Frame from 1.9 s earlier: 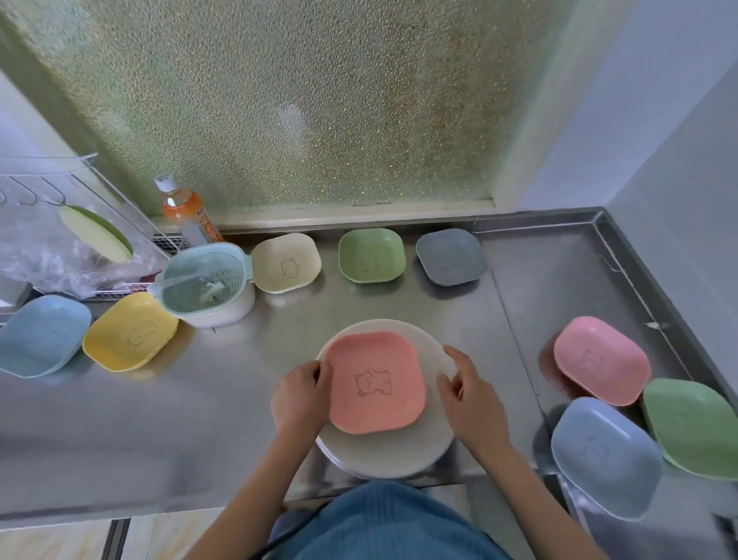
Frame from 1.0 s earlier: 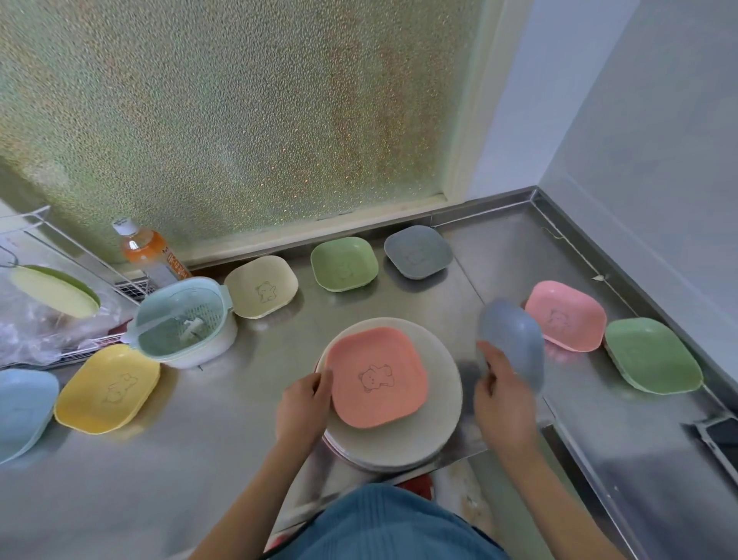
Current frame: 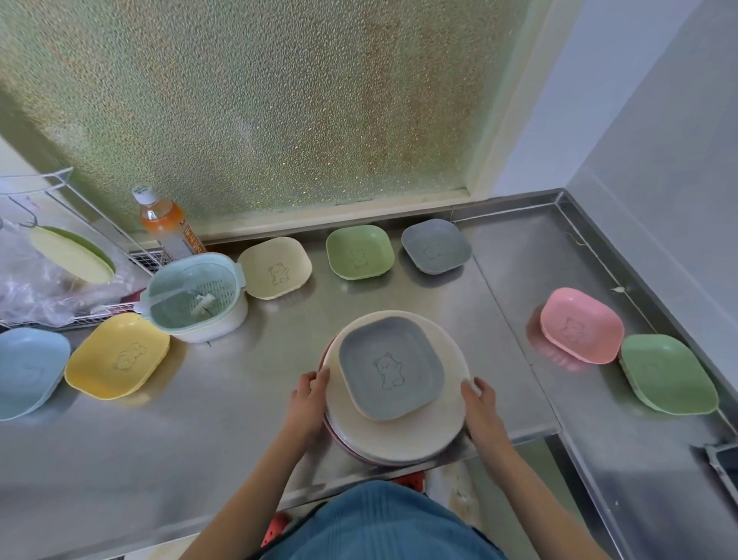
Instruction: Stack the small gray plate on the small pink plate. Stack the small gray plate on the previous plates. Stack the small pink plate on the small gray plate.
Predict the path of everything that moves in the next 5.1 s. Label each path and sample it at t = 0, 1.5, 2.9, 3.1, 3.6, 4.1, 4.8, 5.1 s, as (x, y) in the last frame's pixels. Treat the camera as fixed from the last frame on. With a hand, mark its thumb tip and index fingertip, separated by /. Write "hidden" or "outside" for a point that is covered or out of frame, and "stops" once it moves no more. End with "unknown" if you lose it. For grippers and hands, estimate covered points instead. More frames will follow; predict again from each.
stack of large round plates: (395, 388) (373, 340) stops
small gray square plate: (391, 367) (368, 316) hidden hidden hidden hidden hidden hidden
small gray square plate: (436, 246) (439, 245) (364, 312) (363, 313) (363, 313) hidden hidden hidden
small pink square plate: (581, 326) (581, 326) (581, 326) (581, 326) (564, 329) (363, 303) (367, 311) (367, 311)
left hand: (325, 367)/(322, 374) (327, 326)/(314, 303) (327, 324)/(323, 298) (322, 309)/(311, 292) (321, 314)/(315, 295) (314, 309)/(316, 298) (331, 317)/(318, 299) (332, 322)/(318, 297)
right hand: (459, 382)/(472, 376) (444, 291)/(441, 266) (430, 324)/(408, 283) (490, 317)/(481, 279) (536, 339)/(530, 347) (388, 337)/(353, 340) (533, 343)/(528, 318) (602, 370)/(621, 346)

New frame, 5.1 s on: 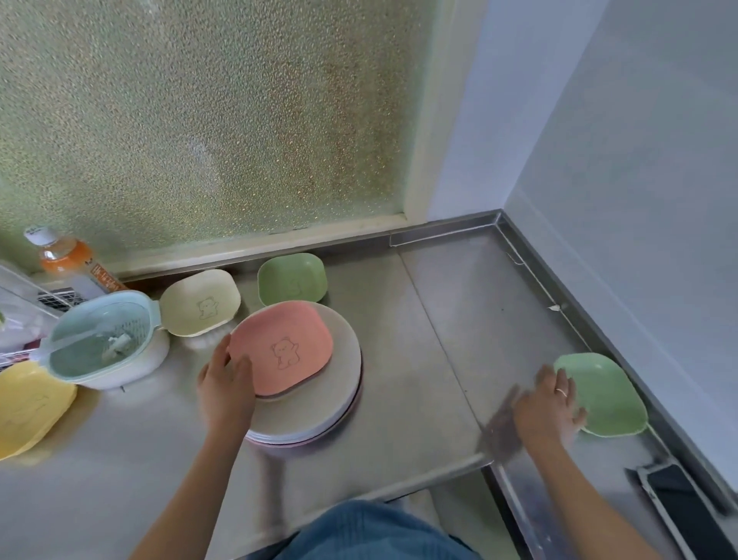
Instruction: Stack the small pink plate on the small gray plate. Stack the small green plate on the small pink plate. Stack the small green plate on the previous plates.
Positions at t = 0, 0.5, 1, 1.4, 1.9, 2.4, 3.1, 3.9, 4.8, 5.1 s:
small green square plate: (600, 395) (579, 397) (344, 310) (282, 342) (280, 347) (285, 350) (287, 352) (287, 352) hidden hidden
small green square plate: (292, 279) (292, 279) (292, 279) (292, 279) (292, 279) (292, 279) (292, 280) (279, 259) (280, 347) (283, 345)
left hand: (243, 361)/(231, 334) (242, 362)/(228, 335) (232, 348)/(230, 333) (221, 349)/(215, 335) (238, 358)/(230, 322) (232, 350)/(234, 324) (220, 352)/(229, 340) (217, 356)/(232, 344) (230, 345)/(236, 332) (238, 352)/(227, 323)
right hand: (531, 394)/(550, 368) (545, 412)/(537, 392) (357, 359)/(329, 348) (283, 383)/(276, 381) (290, 351)/(309, 313) (318, 322)/(307, 307) (323, 305)/(316, 303) (315, 279)/(309, 288) (311, 374)/(310, 363) (320, 358)/(319, 310)

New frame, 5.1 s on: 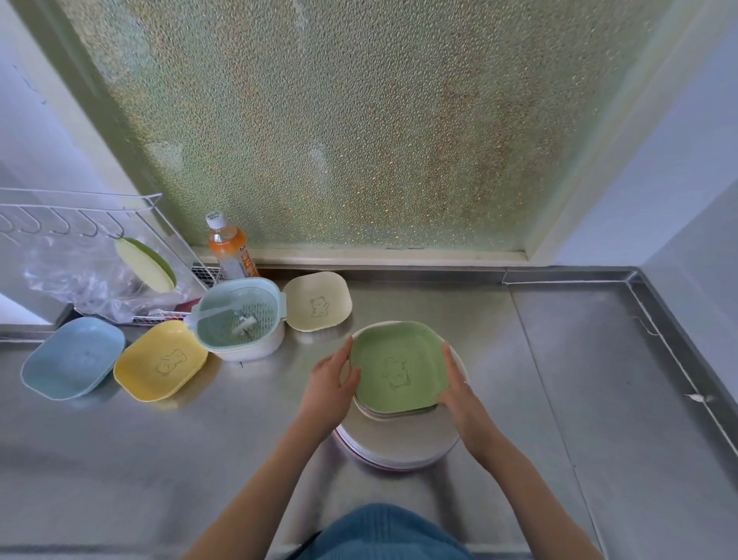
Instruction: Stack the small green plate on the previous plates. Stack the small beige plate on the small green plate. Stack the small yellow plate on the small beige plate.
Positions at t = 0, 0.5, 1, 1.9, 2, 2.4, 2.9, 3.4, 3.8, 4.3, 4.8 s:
stack of large round plates: (399, 397) (399, 397) (400, 383) (400, 374) stops
small green square plate: (398, 367) (397, 368) (398, 353) (400, 344) (400, 344) (400, 344) hidden hidden hidden hidden hidden
small beige square plate: (316, 301) (316, 301) (316, 301) (316, 299) (319, 295) (365, 266) (399, 338) stops
small yellow square plate: (160, 361) (160, 361) (160, 361) (160, 361) (160, 361) (160, 361) (160, 361) (160, 361) (160, 361) (160, 367) (173, 388)
left hand: (357, 364)/(349, 332) (340, 361)/(333, 336) (339, 372)/(334, 350) (323, 325)/(322, 323) (321, 315)/(323, 316) (365, 284)/(367, 284) (384, 359)/(386, 350) (302, 386)/(308, 362) (176, 415)/(167, 387) (167, 401)/(173, 400) (94, 381)/(88, 370)
right hand: (438, 393)/(442, 342) (462, 356)/(461, 338) (452, 371)/(456, 352) (454, 343)/(463, 329) (453, 340)/(464, 324) (447, 312)/(447, 282) (414, 373)/(410, 373) (362, 378)/(352, 369) (233, 418)/(212, 404) (192, 410)/(174, 386) (185, 417)/(192, 413)

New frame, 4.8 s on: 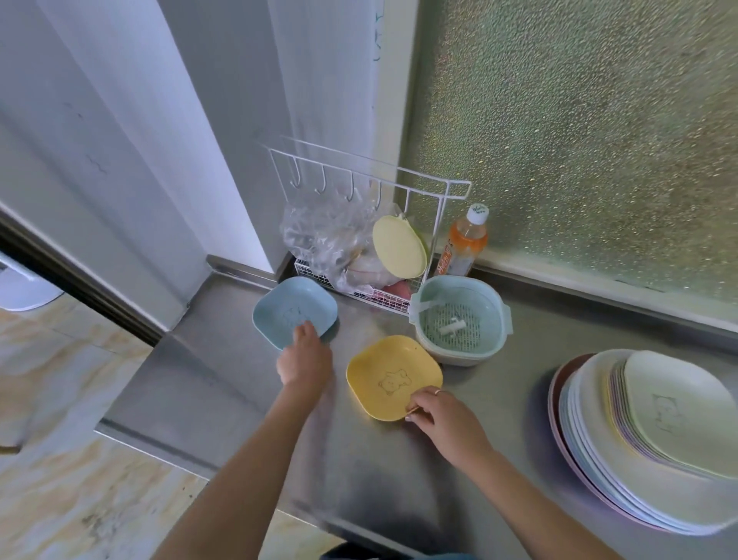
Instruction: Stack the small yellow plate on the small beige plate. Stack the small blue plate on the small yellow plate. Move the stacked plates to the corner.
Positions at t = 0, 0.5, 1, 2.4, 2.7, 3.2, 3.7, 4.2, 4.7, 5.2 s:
stack of large round plates: (648, 442) (648, 442) (648, 442) (648, 442) (648, 442) (648, 442) (657, 443) outside outside outside
small yellow square plate: (394, 378) (442, 388) (688, 390) hidden hidden hidden hidden hidden hidden hidden
small blue square plate: (295, 312) (346, 365) (437, 406) (689, 412) (688, 411) (687, 414) (663, 408) outside outside outside
left hand: (317, 344)/(308, 330) (360, 432)/(356, 425) (452, 464)/(457, 467) (659, 461)/(659, 458) (669, 452)/(655, 443) (669, 443)/(654, 401) (595, 429)/(597, 415) (719, 419)/(712, 416) outside outside
right hand: (407, 412)/(409, 409) (458, 421)/(459, 411) (677, 435)/(671, 424) outside outside outside (730, 501)/outside outside outside outside

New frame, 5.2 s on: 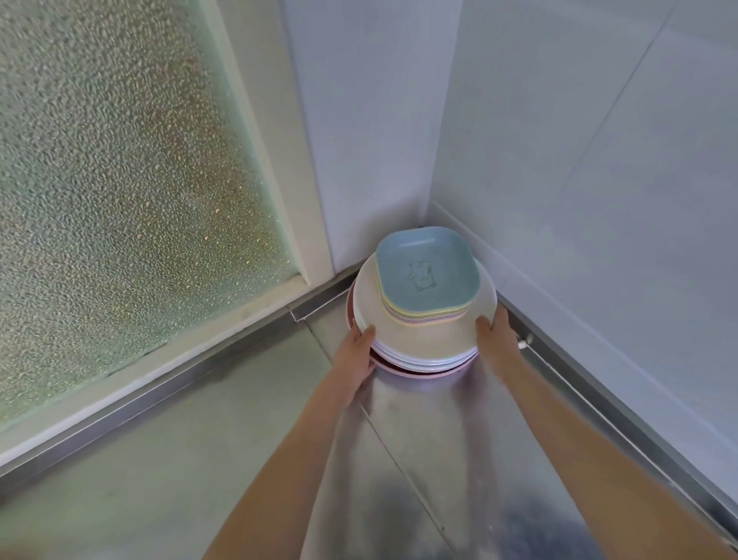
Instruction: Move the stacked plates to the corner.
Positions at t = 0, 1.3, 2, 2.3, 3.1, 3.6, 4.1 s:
left hand: (372, 327)/(374, 322) (366, 317)/(369, 293) (393, 285)/(369, 256) (393, 297)/(379, 297) (408, 313)/(383, 282) (401, 298)/(380, 285) (396, 297)/(368, 283)
right hand: (482, 321)/(488, 306) (489, 291)/(483, 280) (476, 255)/(484, 246) (468, 299)/(471, 285) (475, 277)/(458, 259) (480, 266)/(459, 249) (480, 253)/(464, 240)

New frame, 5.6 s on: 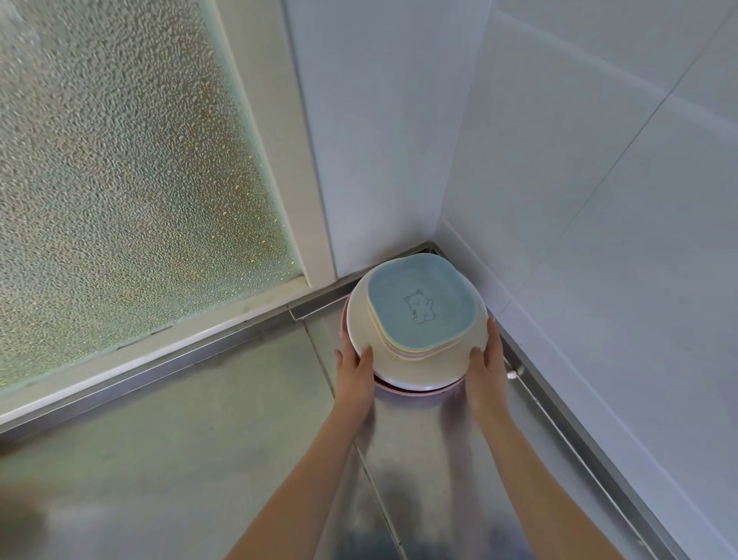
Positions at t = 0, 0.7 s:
left hand: (370, 341)/(350, 323) (387, 320)/(366, 297)
right hand: (475, 350)/(488, 316) (482, 314)/(480, 289)

